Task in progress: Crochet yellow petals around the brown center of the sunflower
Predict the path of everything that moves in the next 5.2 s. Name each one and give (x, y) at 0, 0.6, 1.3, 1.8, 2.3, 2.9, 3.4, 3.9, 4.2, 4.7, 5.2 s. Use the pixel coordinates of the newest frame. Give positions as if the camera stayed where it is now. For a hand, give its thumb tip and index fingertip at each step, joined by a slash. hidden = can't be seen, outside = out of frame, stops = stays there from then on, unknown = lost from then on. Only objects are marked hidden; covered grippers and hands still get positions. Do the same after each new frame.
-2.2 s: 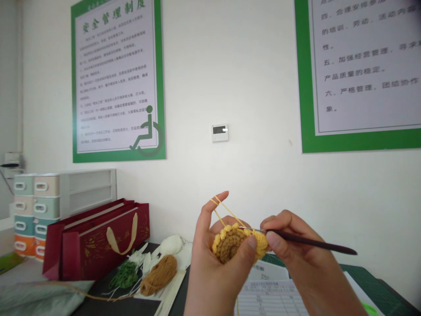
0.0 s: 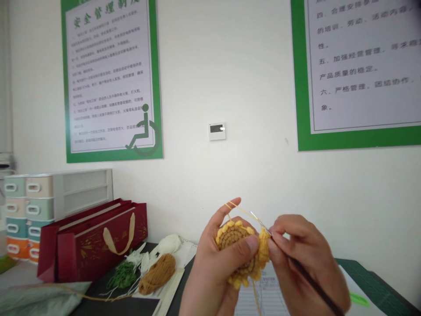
crocheted sunflower with yellow yarn: (240, 249) (245, 249) (246, 251) (249, 256) (249, 241) (245, 250) (251, 249) (249, 248) (252, 250) (254, 254) (259, 265)
purple-handled crochet hook: (297, 265) (301, 218) (343, 234) (316, 287) (296, 273) (310, 230) (320, 269) (333, 271) (320, 270) (298, 279) (331, 248)
left hand: (263, 233)/(236, 198) (272, 242)/(237, 197) (269, 242)/(242, 202) (269, 238)/(236, 199) (271, 232)/(225, 189) (267, 235)/(238, 194) (273, 233)/(240, 192) (270, 229)/(244, 190) (271, 230)/(235, 187) (273, 237)/(239, 190) (277, 251)/(248, 193)
right hand: (268, 240)/(269, 238) (290, 218)/(284, 225) (296, 238)/(290, 244) (283, 253)/(276, 256) (276, 242)/(273, 249) (278, 222)/(279, 233) (275, 241)/(273, 239) (272, 236)/(269, 236) (275, 239)/(273, 238) (281, 245)/(273, 250) (294, 240)/(295, 244)

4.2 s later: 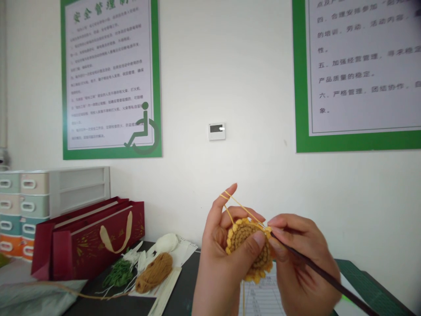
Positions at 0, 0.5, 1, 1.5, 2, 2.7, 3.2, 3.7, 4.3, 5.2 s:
crocheted sunflower with yellow yarn: (250, 248) (252, 251) (257, 262) (257, 270) (251, 254) (254, 270) (245, 253) (245, 250) (255, 260) (255, 261)
purple-handled crochet hook: (314, 267) (293, 275) (326, 246) (317, 223) (288, 216) (299, 224) (283, 223) (294, 224) (310, 220) (353, 265)
left hand: (269, 228)/(234, 187) (271, 235)/(238, 189) (274, 248)/(247, 193) (285, 277)/(265, 205) (284, 249)/(246, 195) (287, 298)/(268, 208) (273, 253)/(254, 202) (268, 239)/(238, 191) (266, 244)/(242, 194) (267, 240)/(242, 196)
right hand: (272, 238)/(271, 236) (278, 242)/(270, 247) (291, 238)/(291, 242) (306, 225)/(298, 237) (284, 214)/(279, 229) (294, 227)/(285, 239) (276, 217)/(277, 239) (279, 224)/(272, 227) (296, 221)/(288, 225) (297, 253)/(293, 252)

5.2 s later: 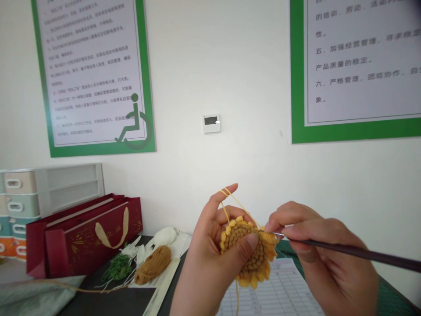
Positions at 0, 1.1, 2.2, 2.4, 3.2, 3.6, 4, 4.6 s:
crocheted sunflower with yellow yarn: (248, 250) (241, 242) (250, 252) (250, 249) (249, 256) (248, 251) (251, 254) (256, 263)
purple-handled crochet hook: (345, 250) hidden (338, 250) (333, 233) (329, 245) (320, 281) (283, 251) (326, 258)
left hand: (260, 229)/(236, 187) (264, 233)/(236, 189) (248, 218)/(245, 198) (256, 229)/(243, 198) (251, 223)/(240, 197) (252, 222)/(237, 194) (257, 231)/(239, 193) (255, 228)/(242, 197)

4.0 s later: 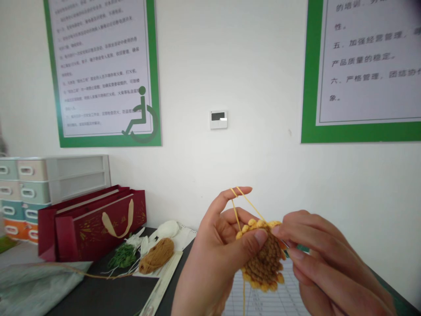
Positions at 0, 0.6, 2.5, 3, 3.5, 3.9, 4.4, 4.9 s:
crocheted sunflower with yellow yarn: (262, 253) (268, 263) (265, 232) (256, 238) (251, 239) (255, 252) stops
purple-handled crochet hook: (295, 252) (349, 263) (290, 255) (355, 234) (354, 244) (341, 218) (352, 225) (351, 231)
left hand: (270, 231)/(249, 190) (268, 227)/(252, 195) (284, 225)/(237, 178) (280, 225)/(246, 181) (268, 225)/(246, 187) (272, 233)/(248, 190) (273, 234)/(248, 192) (273, 236)/(250, 193)
right hand: (296, 258)/(284, 264) (309, 245)/(309, 245) (278, 237)/(276, 248) (297, 226)/(292, 229) (289, 232)/(284, 236) (300, 220)/(294, 227) (303, 222)/(294, 228) (302, 228)/(295, 234)

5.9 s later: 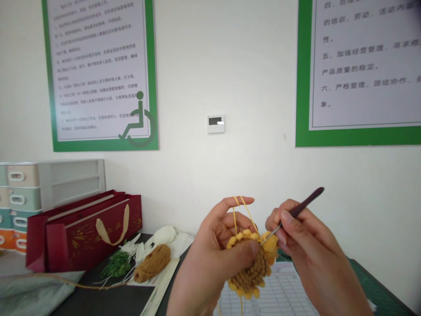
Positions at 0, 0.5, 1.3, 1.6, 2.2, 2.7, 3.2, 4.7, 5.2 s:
crocheted sunflower with yellow yarn: (251, 262) (248, 248) (249, 251) (249, 251) (249, 252) (251, 252) (243, 237) (244, 249) (243, 244)
purple-handled crochet hook: (294, 213) (273, 219) (312, 215) (332, 218) (314, 215) (283, 216) (270, 217) (291, 217) (281, 215)
left hand: (267, 245)/(252, 203) (272, 237)/(250, 201) (267, 239)/(251, 204) (269, 239)/(253, 204) (269, 237)/(252, 203) (264, 231)/(253, 203) (269, 230)/(245, 196) (295, 273)/(237, 182) (293, 264)/(243, 188)
right hand: (282, 211)/(281, 232) (270, 213)/(267, 229) (291, 209)/(287, 230) (295, 215)/(291, 234) (292, 213)/(287, 234) (273, 210)/(274, 227) (266, 208)/(260, 216) (287, 213)/(279, 229) (276, 207)/(277, 232)

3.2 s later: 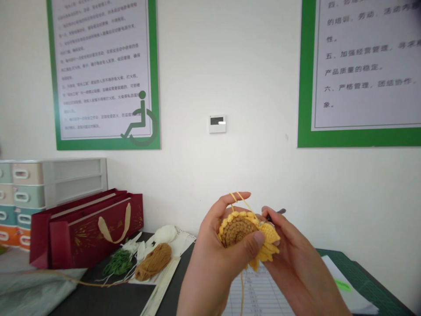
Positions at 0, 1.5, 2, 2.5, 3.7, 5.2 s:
crocheted sunflower with yellow yarn: (245, 237) (246, 248) (246, 243) (246, 241) (244, 236) (243, 235)
purple-handled crochet hook: (272, 217) (294, 217) (283, 215) (279, 215) (339, 243) (338, 239)
left hand: (272, 230)/(247, 196) (298, 273)/(240, 181) (296, 265)/(245, 188) (283, 249)/(238, 187) (274, 241)/(230, 189) (271, 241)/(214, 182)
right hand: (268, 208)/(262, 216) (290, 213)/(282, 229) (278, 207)/(279, 233) (271, 205)/(277, 235) (286, 232)/(284, 237) (289, 229)/(285, 238)

